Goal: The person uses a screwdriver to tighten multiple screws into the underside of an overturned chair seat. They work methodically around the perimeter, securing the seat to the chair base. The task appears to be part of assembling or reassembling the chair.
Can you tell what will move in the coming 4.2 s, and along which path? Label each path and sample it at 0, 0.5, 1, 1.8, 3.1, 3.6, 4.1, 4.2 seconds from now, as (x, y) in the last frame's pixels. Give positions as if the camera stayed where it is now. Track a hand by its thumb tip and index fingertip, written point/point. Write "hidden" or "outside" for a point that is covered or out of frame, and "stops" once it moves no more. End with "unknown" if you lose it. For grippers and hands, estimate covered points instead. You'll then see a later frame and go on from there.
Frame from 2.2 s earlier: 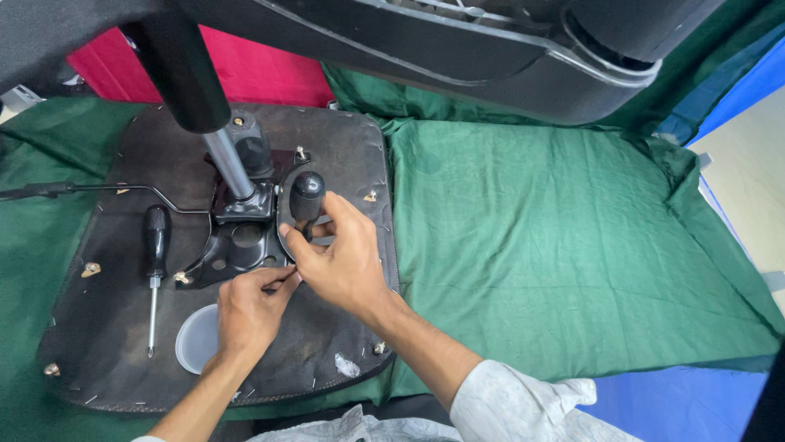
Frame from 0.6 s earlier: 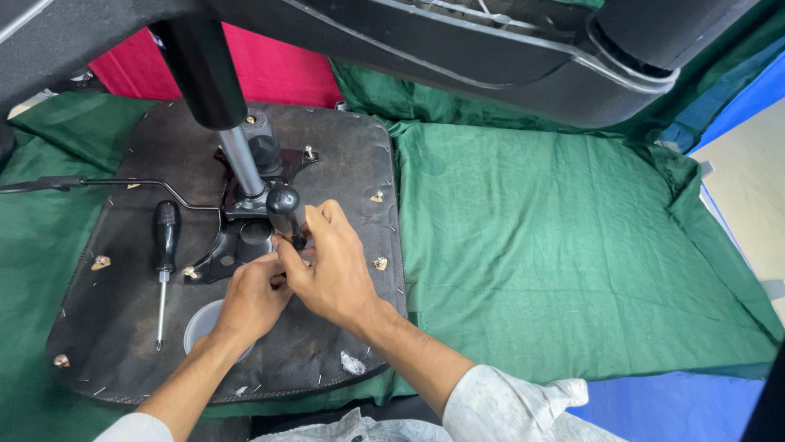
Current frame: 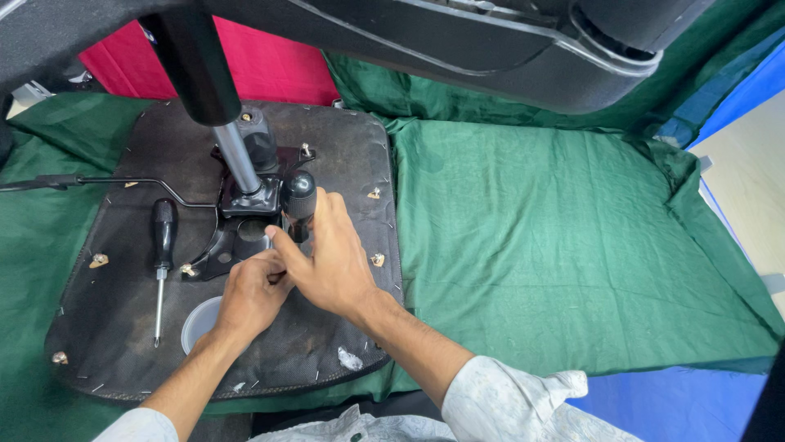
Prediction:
black-handled flathead screwdriver: (298, 211) (317, 209) (316, 390) (330, 343) (324, 298) (352, 304) stops
black-handled Phillips screwdriver: (163, 255) (163, 255) (163, 255) (163, 255) (164, 230) (301, 232) (373, 206) (383, 198)
left hand: (296, 273)/(293, 267) (294, 278)/(293, 270) (277, 268)/(284, 266) (311, 267)/(306, 255) (171, 245)/(140, 244) (289, 235)/(283, 221) (281, 226)/(298, 210) (274, 232)/(294, 209)
right hand: (275, 234)/(299, 211) (278, 238)/(285, 202) (285, 285)/(276, 278) (327, 282)/(347, 276) (317, 244)/(338, 229) (280, 214)/(300, 246) (371, 180)/(375, 189) (381, 173)/(384, 180)

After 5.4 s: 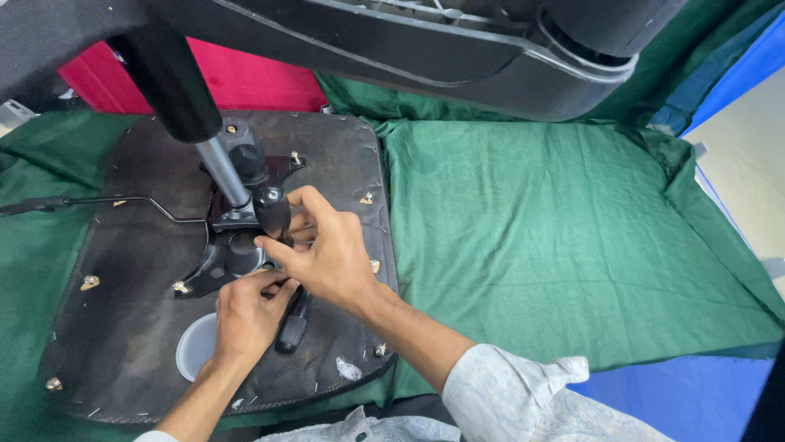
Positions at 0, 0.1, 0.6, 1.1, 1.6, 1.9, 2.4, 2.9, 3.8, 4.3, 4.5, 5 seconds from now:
black-handled flathead screwdriver: (296, 317) (296, 317) (296, 317) (296, 317) (296, 317) (296, 317) (296, 317) (296, 317) (296, 317) (296, 317) (296, 317) (332, 326)
black-handled Phillips screwdriver: (276, 221) (275, 216) (277, 221) (263, 237) (279, 236) (288, 237) (306, 224) (359, 233) (316, 254) (310, 256) (304, 267) (317, 261)
right hand: (263, 241)/(285, 210) (263, 237)/(276, 208) (256, 240)/(271, 220) (260, 258)/(276, 228) (270, 256)/(274, 239) (265, 254)/(279, 232) (290, 247)/(289, 220) (343, 223)/(346, 229) (296, 275)/(319, 281) (303, 280)/(316, 277) (301, 286)/(309, 280) (326, 285)/(335, 280)

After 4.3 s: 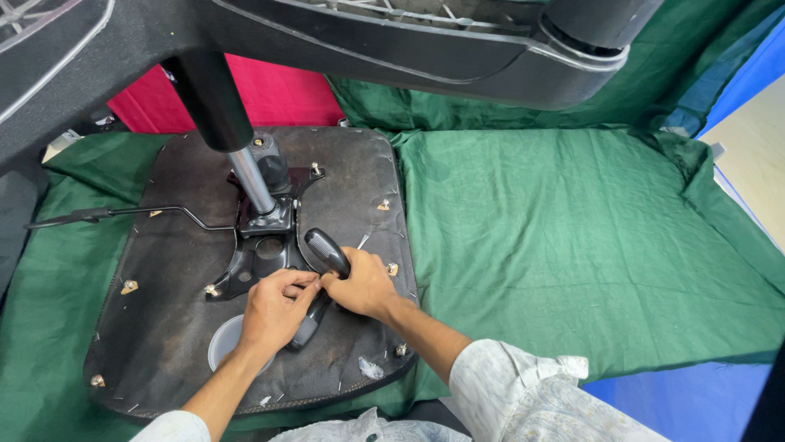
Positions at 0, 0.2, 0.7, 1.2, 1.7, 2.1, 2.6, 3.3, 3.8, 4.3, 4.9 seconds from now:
black-handled flathead screwdriver: (312, 317) (312, 317) (356, 313) (366, 276) (355, 241) stops
black-handled Phillips screwdriver: (331, 255) (326, 265) (338, 260) (354, 231) (320, 193) (317, 212) (293, 222) (317, 259) (315, 262) (319, 262) (323, 256)
right hand: (325, 279)/(337, 277) (323, 284)/(330, 279) (346, 284)/(355, 280) (356, 256)/(369, 253) (302, 199)/(304, 197) (302, 227)/(303, 219) (288, 247)/(295, 221) (312, 279)/(325, 275) (313, 279)/(327, 281) (312, 276)/(329, 290) (325, 282)/(328, 281)

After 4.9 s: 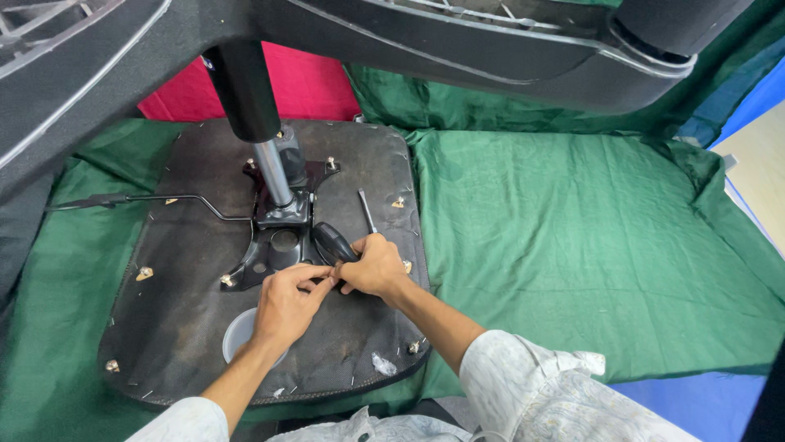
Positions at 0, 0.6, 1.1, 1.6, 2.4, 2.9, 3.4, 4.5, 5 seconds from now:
black-handled Phillips screwdriver: (337, 246) (339, 238) (341, 197) (326, 203) (309, 220) (359, 196) (333, 252) (333, 251) (341, 209)
right hand: (338, 272)/(340, 271) (339, 255)/(345, 258) (323, 206)/(343, 211) (312, 218)/(342, 217) (301, 242)/(312, 211) (345, 212)/(350, 214) (328, 266)/(338, 265) (325, 265)/(342, 262) (322, 219)/(332, 228)

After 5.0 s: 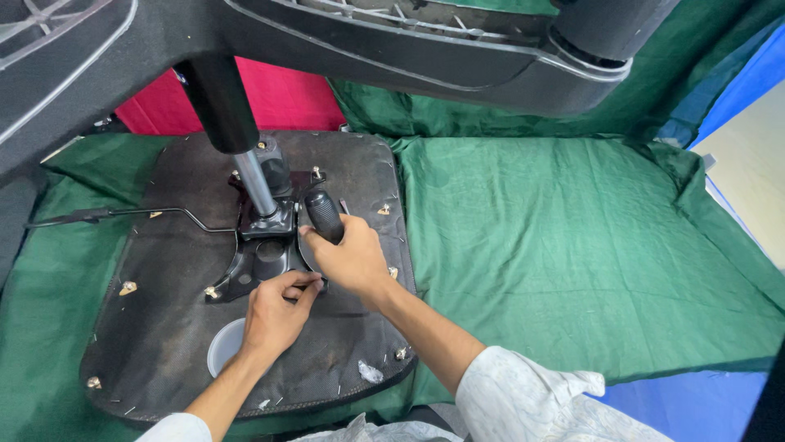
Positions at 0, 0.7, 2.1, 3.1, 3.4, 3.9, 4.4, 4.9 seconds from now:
black-handled Phillips screwdriver: (328, 223) (315, 225) (322, 235) (329, 265) stops
right hand: (308, 234)/(319, 242) (305, 246)/(304, 228) (316, 251)/(329, 252) (326, 282)/(336, 282) stops

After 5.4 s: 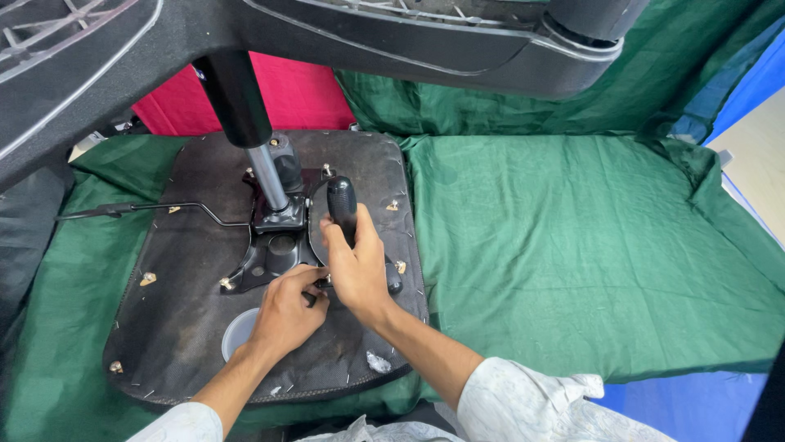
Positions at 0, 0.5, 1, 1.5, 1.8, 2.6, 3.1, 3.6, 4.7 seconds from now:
black-handled Phillips screwdriver: (343, 215) (325, 215) (301, 236) (308, 228) (305, 222) (366, 222) (333, 255) (347, 252) (350, 248)
left hand: (324, 297)/(327, 269) (328, 291)/(322, 284) (326, 282)/(317, 278) (326, 284)/(322, 274) (325, 284)/(320, 274) (333, 287)/(330, 268) (320, 282)/(326, 275) (326, 274)/(332, 270) (335, 286)/(325, 273)
right hand: (328, 222)/(330, 221) (300, 234)/(324, 235) (287, 257)/(302, 234) (288, 247)/(304, 221) (299, 241)/(314, 224) (351, 231)/(360, 236) (328, 275)/(337, 279) (336, 268)/(342, 273) (333, 262)/(343, 267)

